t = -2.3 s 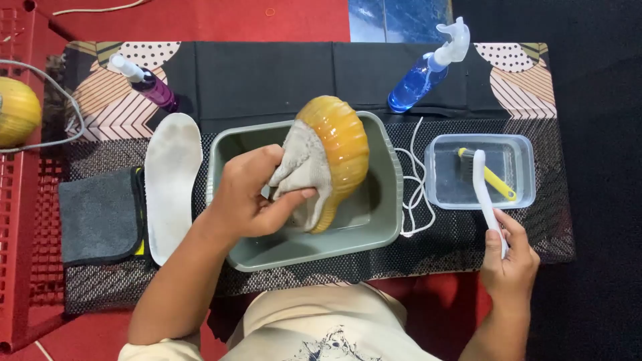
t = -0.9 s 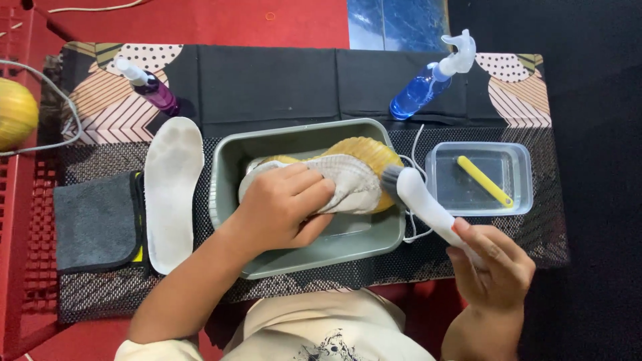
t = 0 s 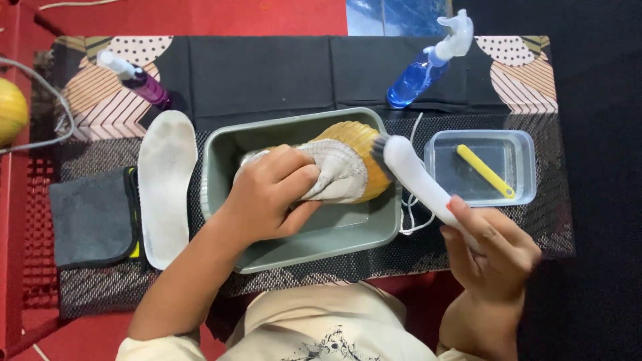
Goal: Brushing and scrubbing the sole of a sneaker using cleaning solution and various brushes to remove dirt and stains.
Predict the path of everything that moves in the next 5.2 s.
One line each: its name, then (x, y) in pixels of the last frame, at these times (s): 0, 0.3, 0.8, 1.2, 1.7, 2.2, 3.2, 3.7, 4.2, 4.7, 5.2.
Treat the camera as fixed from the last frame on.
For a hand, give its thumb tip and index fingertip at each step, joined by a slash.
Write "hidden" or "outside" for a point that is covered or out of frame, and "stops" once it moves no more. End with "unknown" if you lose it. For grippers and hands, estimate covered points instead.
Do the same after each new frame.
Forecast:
grey knit sneaker with yellow sole: (331, 168) (330, 163) (331, 163) (333, 167) (338, 168) (330, 162) (325, 161) (324, 161) (309, 159) (300, 145) (289, 137)
white scrub brush with grey bristles: (425, 188) (416, 198) (413, 187) (411, 169) (418, 170) (417, 168) (405, 151) (401, 169) (404, 172) (371, 163) (356, 186)
left hand: (320, 191)/(312, 181) (313, 185)/(307, 169) (317, 184)/(308, 170) (316, 189)/(310, 171) (320, 189)/(312, 171) (308, 191)/(300, 176) (304, 191)/(298, 175) (303, 189)/(297, 173) (286, 179)/(281, 169) (294, 159)/(267, 156) (275, 155)/(255, 148)
right hand: (447, 225)/(457, 204) (440, 236)/(449, 214) (433, 227)/(444, 204) (430, 217)/(439, 186) (434, 214)/(445, 190) (432, 209)/(439, 181) (426, 204)/(430, 176) (424, 215)/(428, 184) (423, 213)/(429, 183) (389, 208)/(392, 182) (372, 226)/(374, 203)

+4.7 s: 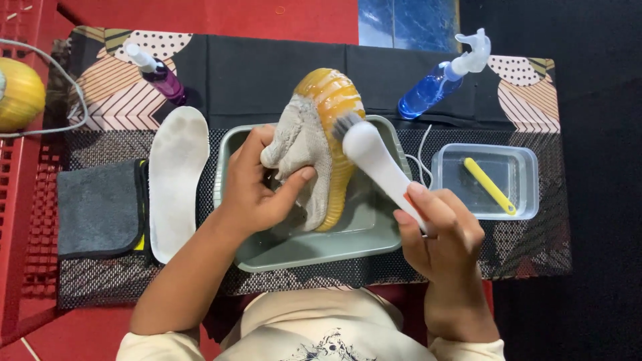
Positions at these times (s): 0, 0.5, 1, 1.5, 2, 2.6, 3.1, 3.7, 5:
grey knit sneaker with yellow sole: (319, 148) (307, 140) (306, 140) (314, 150) (309, 149) (311, 149) (309, 150) (308, 154) (304, 174)
white scrub brush with grey bristles: (384, 170) (367, 192) (359, 170) (372, 153) (363, 159) (359, 156) (357, 138) (393, 164) (401, 77)
grey-green plastic basin: (312, 196) (312, 196) (312, 196) (312, 196) (312, 196) (312, 196) (312, 196) (312, 196) (303, 184)
left hand: (312, 161)/(286, 157) (291, 157)/(272, 149) (293, 146)/(273, 150) (303, 146)/(288, 145) (302, 136)/(288, 136) (308, 140)/(291, 136) (305, 135)/(289, 131) (292, 145)/(280, 144) (293, 191)/(285, 174)
right hand: (400, 216)/(405, 190) (380, 232)/(384, 210) (380, 224)/(369, 207) (380, 200)/(382, 168) (375, 200)/(372, 168) (374, 201)/(370, 170) (369, 183)/(368, 151) (390, 202)/(406, 174) (398, 136)/(412, 104)

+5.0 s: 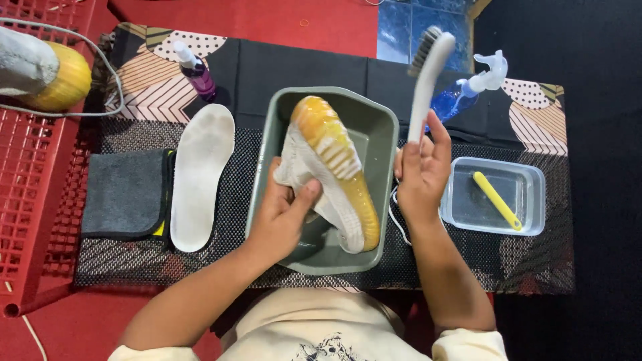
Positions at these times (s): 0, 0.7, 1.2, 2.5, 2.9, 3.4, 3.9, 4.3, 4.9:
grey knit sneaker with yellow sole: (327, 170) (305, 152) (292, 148) (337, 156) (337, 163) (326, 179) (316, 183) stops
white scrub brush with grey bristles: (423, 88) (392, 165) (396, 155) (396, 228) (397, 226) (414, 198) (373, 171) (362, 195) (365, 214)
grey-green plastic basin: (323, 180) (320, 178) (320, 178) (319, 211) stops
left hand: (315, 185)/(309, 169) (301, 183)/(286, 145) (265, 162)/(269, 171) (315, 138)/(305, 153) (369, 130)/(316, 136) (334, 151)/(303, 157) (318, 142)/(292, 153) stops
right hand: (416, 142)/(432, 114) (407, 200)/(405, 170) (406, 195)/(407, 165) (391, 269)/(394, 241) (390, 270)/(396, 239) (418, 242)/(417, 218) (394, 214)/(386, 180) (389, 235)/(377, 208) (394, 232)/(381, 209)

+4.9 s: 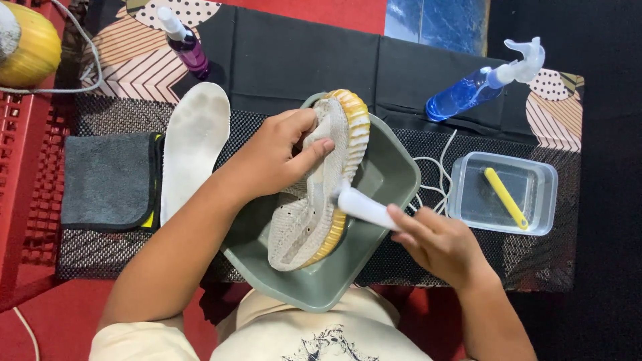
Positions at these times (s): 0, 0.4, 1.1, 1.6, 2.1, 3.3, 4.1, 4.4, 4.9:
white scrub brush with grey bristles: (373, 212) (398, 154) (412, 170) (398, 168) (390, 158) (392, 158) (392, 160) (377, 224) (402, 128)
left hand: (328, 137)/(303, 146) (329, 138)/(306, 146) (334, 145)/(321, 132) (317, 136)/(315, 127) (319, 139)/(317, 127) (323, 143)/(320, 124) stops
right hand: (403, 232)/(391, 207) (423, 183)/(417, 154) (430, 201)/(427, 170) (417, 197)/(411, 167) (418, 183)/(408, 157) (411, 188)/(404, 164) (416, 192)/(406, 168) (406, 245)/(389, 226) (426, 167)/(417, 138)

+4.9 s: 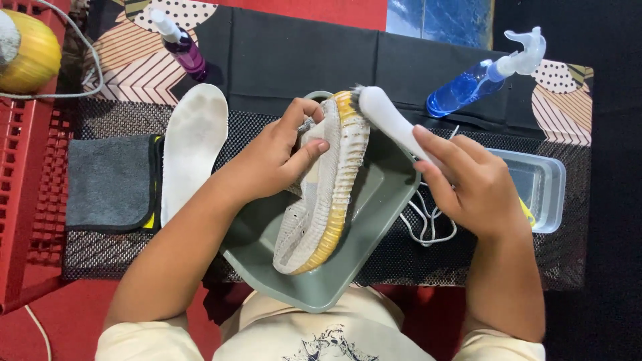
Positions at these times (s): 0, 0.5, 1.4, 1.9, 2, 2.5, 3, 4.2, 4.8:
white scrub brush with grey bristles: (396, 125) (388, 198) (397, 158) (394, 133) (397, 157) (392, 192) (397, 179) (372, 232) (375, 227)
right hand: (422, 164)/(412, 135) (424, 232)/(411, 205) (438, 202)/(429, 167) (415, 169)/(416, 136) (414, 192)/(408, 165) (419, 220)/(407, 194) (418, 208)/(410, 183) (414, 261)/(395, 235) (415, 253)/(398, 229)

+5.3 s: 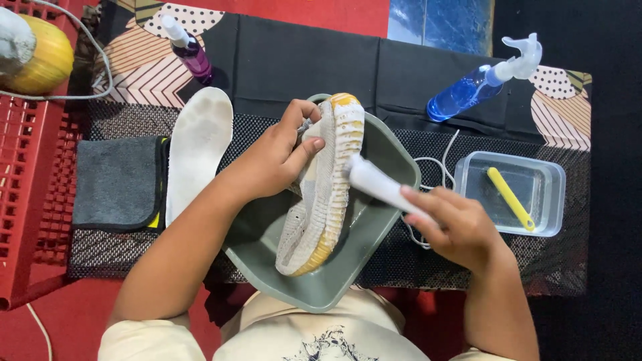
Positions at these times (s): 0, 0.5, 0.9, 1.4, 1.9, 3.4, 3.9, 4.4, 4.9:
white scrub brush with grey bristles: (385, 190) (378, 190) (393, 132) (388, 203) (382, 172) (385, 124) (385, 140) (375, 111) (387, 153)
right hand: (411, 218)/(401, 194) (406, 209)/(394, 190) (409, 165)/(406, 138) (407, 226)/(394, 208) (399, 199)/(392, 172) (413, 161)/(407, 124) (418, 181)/(415, 144) (400, 149)/(401, 119) (403, 191)/(407, 160)

